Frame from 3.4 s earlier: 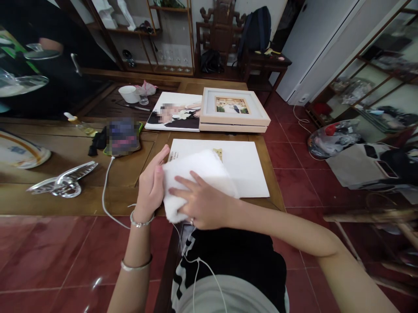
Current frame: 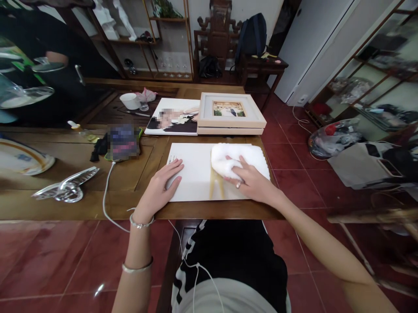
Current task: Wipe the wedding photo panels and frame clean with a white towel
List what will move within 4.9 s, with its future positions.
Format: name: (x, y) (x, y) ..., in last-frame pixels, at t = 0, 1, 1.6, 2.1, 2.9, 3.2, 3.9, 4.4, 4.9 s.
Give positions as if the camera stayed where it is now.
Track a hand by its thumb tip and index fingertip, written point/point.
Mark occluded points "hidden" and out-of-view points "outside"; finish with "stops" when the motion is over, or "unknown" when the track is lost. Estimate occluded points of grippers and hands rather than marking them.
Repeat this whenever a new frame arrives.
white towel: (239, 163) (221, 155) (217, 174) (213, 164) (208, 156) (192, 182) (211, 158) (189, 146) (242, 149)
left hand: (182, 178)/(187, 166) (182, 178)/(187, 166) (182, 178)/(187, 166) (182, 177)/(187, 166) (178, 176)/(181, 159) (165, 175)/(173, 156) (178, 175)/(182, 163) (180, 177)/(184, 166) (181, 177)/(185, 166)
right hand: (227, 179)/(225, 182) (207, 170)/(204, 169) (202, 200)/(197, 195) (201, 186)/(193, 184) (192, 173)/(186, 170) (182, 210)/(177, 209) (198, 174)/(198, 177) (172, 155)/(174, 158) (229, 159)/(232, 163)

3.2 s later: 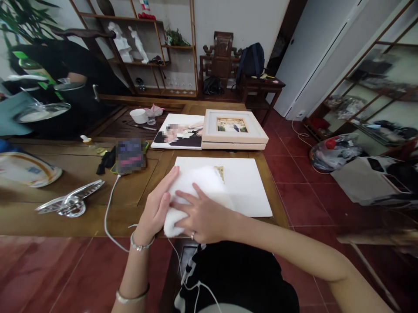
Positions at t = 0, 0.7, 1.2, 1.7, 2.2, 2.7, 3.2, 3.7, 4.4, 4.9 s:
white towel: (196, 198) (215, 173) (194, 161) (245, 165) (262, 214) (248, 166) (255, 206) (241, 167) (235, 203) (225, 174)
left hand: (170, 191)/(179, 171) (183, 190)/(187, 178) (184, 192)/(189, 180) stops
right hand: (185, 229)/(180, 227) (203, 190)/(202, 193) (178, 170)/(179, 173) (233, 174)/(236, 178) (260, 244)/(263, 254) (234, 181)/(234, 181) (266, 230)/(259, 237) (248, 181)/(227, 177) (239, 227)/(216, 226) (226, 194)/(208, 190)

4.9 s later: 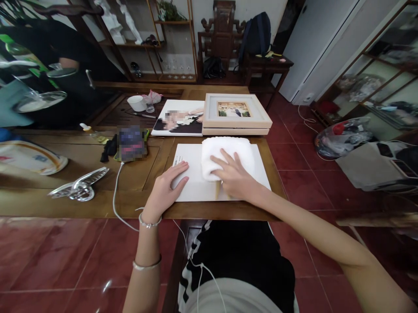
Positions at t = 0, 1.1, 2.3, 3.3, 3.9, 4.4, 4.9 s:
white towel: (227, 159) (221, 182) (214, 203) (205, 147) (251, 158) (258, 181) (251, 152)
left hand: (189, 178)/(191, 166) (187, 178)/(193, 163) (183, 165)/(193, 153) (193, 176)/(199, 166) (192, 174)/(193, 160) stops
right hand: (228, 179)/(210, 175) (211, 205)/(201, 204) (218, 229)/(204, 233) (208, 155)/(193, 156) (262, 176)/(239, 173) (275, 204)/(247, 204) (256, 168)/(235, 161)

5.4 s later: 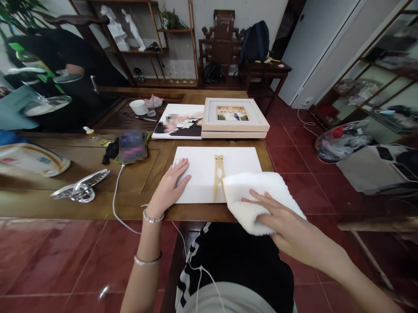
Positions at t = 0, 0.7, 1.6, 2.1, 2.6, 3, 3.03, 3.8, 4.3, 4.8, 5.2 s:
white towel: (261, 201) (236, 171) (230, 163) (226, 186) (223, 171) (223, 188) (222, 183) (201, 181) (211, 151) (204, 150) (246, 149)
left hand: (191, 175)/(193, 163) (191, 176)/(193, 163) (190, 176)/(192, 163) (185, 174)/(193, 163) (184, 174)/(193, 163) (185, 174)/(193, 163) (185, 174)/(193, 163) (175, 166)/(182, 150) (190, 174)/(196, 165) stops
right hand: (281, 229)/(248, 227) (234, 192)/(215, 187) (229, 182)/(212, 178) (224, 205)/(208, 207) (218, 190)/(205, 190) (224, 208)/(206, 209) (224, 204)/(206, 204) (195, 200)/(188, 205) (232, 166)/(208, 162) (204, 162)/(187, 162) (251, 165)/(233, 157)

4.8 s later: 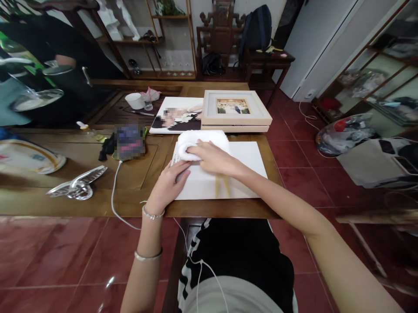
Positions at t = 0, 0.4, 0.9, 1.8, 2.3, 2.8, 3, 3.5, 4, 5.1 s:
white towel: (203, 145) (247, 144) (263, 197) (257, 176) (250, 160) (248, 169) (252, 195) (232, 151) (235, 192) (227, 201)
right hand: (204, 157)/(187, 158) (252, 161)/(233, 153) (287, 222)/(256, 223) (273, 199)/(248, 199) (263, 179)/(241, 176) (257, 191)/(237, 192) (268, 217)/(244, 223) (232, 168)/(212, 161) (239, 220)/(217, 218) (221, 231)/(207, 225)

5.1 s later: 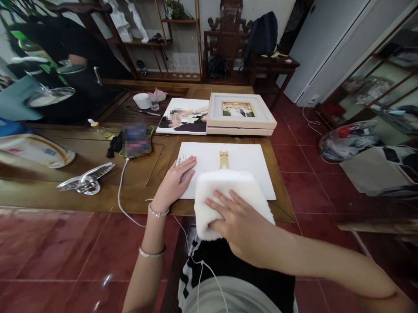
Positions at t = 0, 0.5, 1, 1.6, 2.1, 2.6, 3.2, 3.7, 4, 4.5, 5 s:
white towel: (231, 202) (221, 158) (225, 192) (206, 168) (228, 160) (199, 147) (257, 154) (270, 168) (270, 167) (244, 174) (304, 189)
wedding photo panel with white back and gold stand: (224, 170) (224, 170) (224, 170) (224, 170) (224, 170) (224, 170) (224, 170) (224, 170) (225, 170) (218, 179) (301, 98)
right hand: (225, 230)/(211, 224) (211, 175)/(201, 170) (224, 216)/(207, 214) (198, 187)/(189, 188) (240, 171)/(231, 179) (198, 158)/(190, 162) (262, 167)/(248, 167) (278, 189)/(267, 190) (276, 189)/(266, 188) (236, 201)/(240, 212) (292, 155)/(304, 151)

